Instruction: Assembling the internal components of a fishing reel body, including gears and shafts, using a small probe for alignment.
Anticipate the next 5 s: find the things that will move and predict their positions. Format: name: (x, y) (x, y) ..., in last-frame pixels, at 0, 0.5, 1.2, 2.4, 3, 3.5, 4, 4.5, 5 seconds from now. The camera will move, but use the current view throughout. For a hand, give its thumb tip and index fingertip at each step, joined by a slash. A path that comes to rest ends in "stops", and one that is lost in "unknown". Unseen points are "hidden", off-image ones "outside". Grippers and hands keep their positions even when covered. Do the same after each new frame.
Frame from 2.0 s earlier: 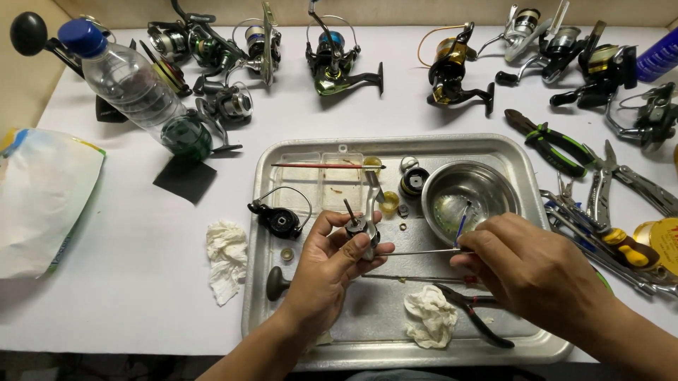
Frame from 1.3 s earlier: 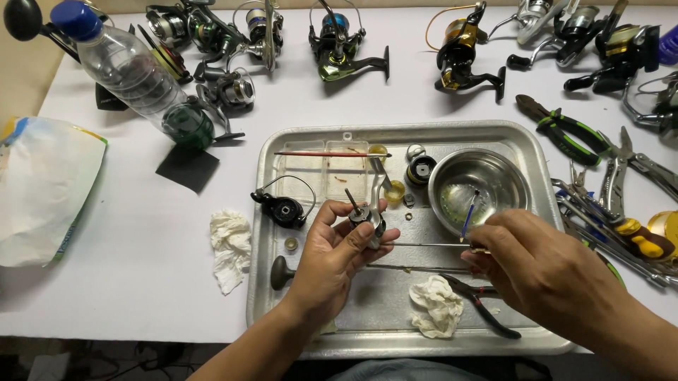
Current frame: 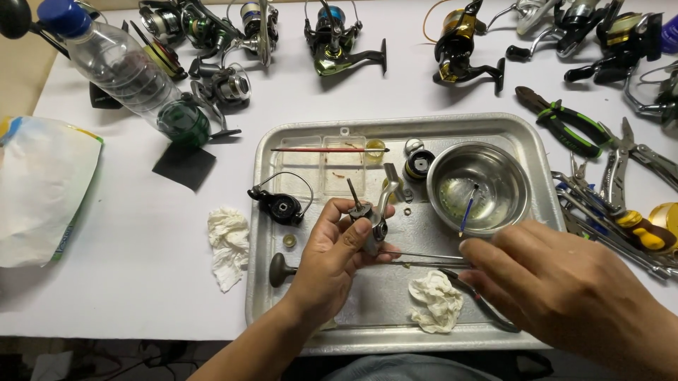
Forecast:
silver fishing reel body: (370, 224) (352, 232) (355, 234) (352, 231) (351, 231) (351, 233) (348, 234) (355, 240) (366, 250)
thin screwdriver with red handle: (445, 257) (414, 274) (413, 275) (415, 268) (406, 270) (408, 267) (406, 277) (430, 267) (442, 245)
left hand: (365, 224)/(361, 213) (346, 212)/(363, 224) (351, 213)/(365, 226) (347, 217)/(362, 227) (347, 218)/(361, 228) (344, 216)/(360, 225) (337, 219)/(355, 228) (342, 221)/(364, 232) (353, 231)/(376, 242)
right hand: (471, 275)/(473, 255) (448, 298)/(433, 277) (457, 304)/(434, 279) (428, 282)/(446, 276) (433, 289)/(421, 269) (443, 287)/(419, 271) (430, 286)/(402, 273) (464, 283)/(446, 261) (471, 263)/(447, 238)

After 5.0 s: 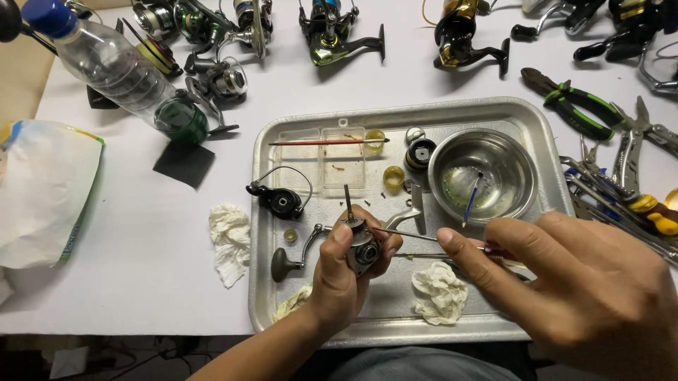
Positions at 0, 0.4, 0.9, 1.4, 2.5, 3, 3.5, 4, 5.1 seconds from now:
thin screwdriver with red handle: (436, 240) (430, 246) (428, 248) (432, 248) (431, 252) (428, 258) (436, 244) (436, 250) (430, 258)
left hand: (348, 227)/(374, 236) (351, 229)/(375, 235) (356, 231)/(377, 238) (359, 233)/(380, 234) (364, 242)/(380, 242) (369, 251)/(382, 244) (349, 232)/(376, 244) (350, 230)/(375, 241) (366, 237)/(386, 245)
right hand: (467, 258)/(442, 232) (468, 260)/(437, 240) (450, 252)/(444, 249) (465, 264)/(439, 237) (455, 263)/(431, 252) (444, 262)/(424, 266) (475, 267)/(448, 250) (472, 269)/(447, 244) (445, 277)/(454, 262)

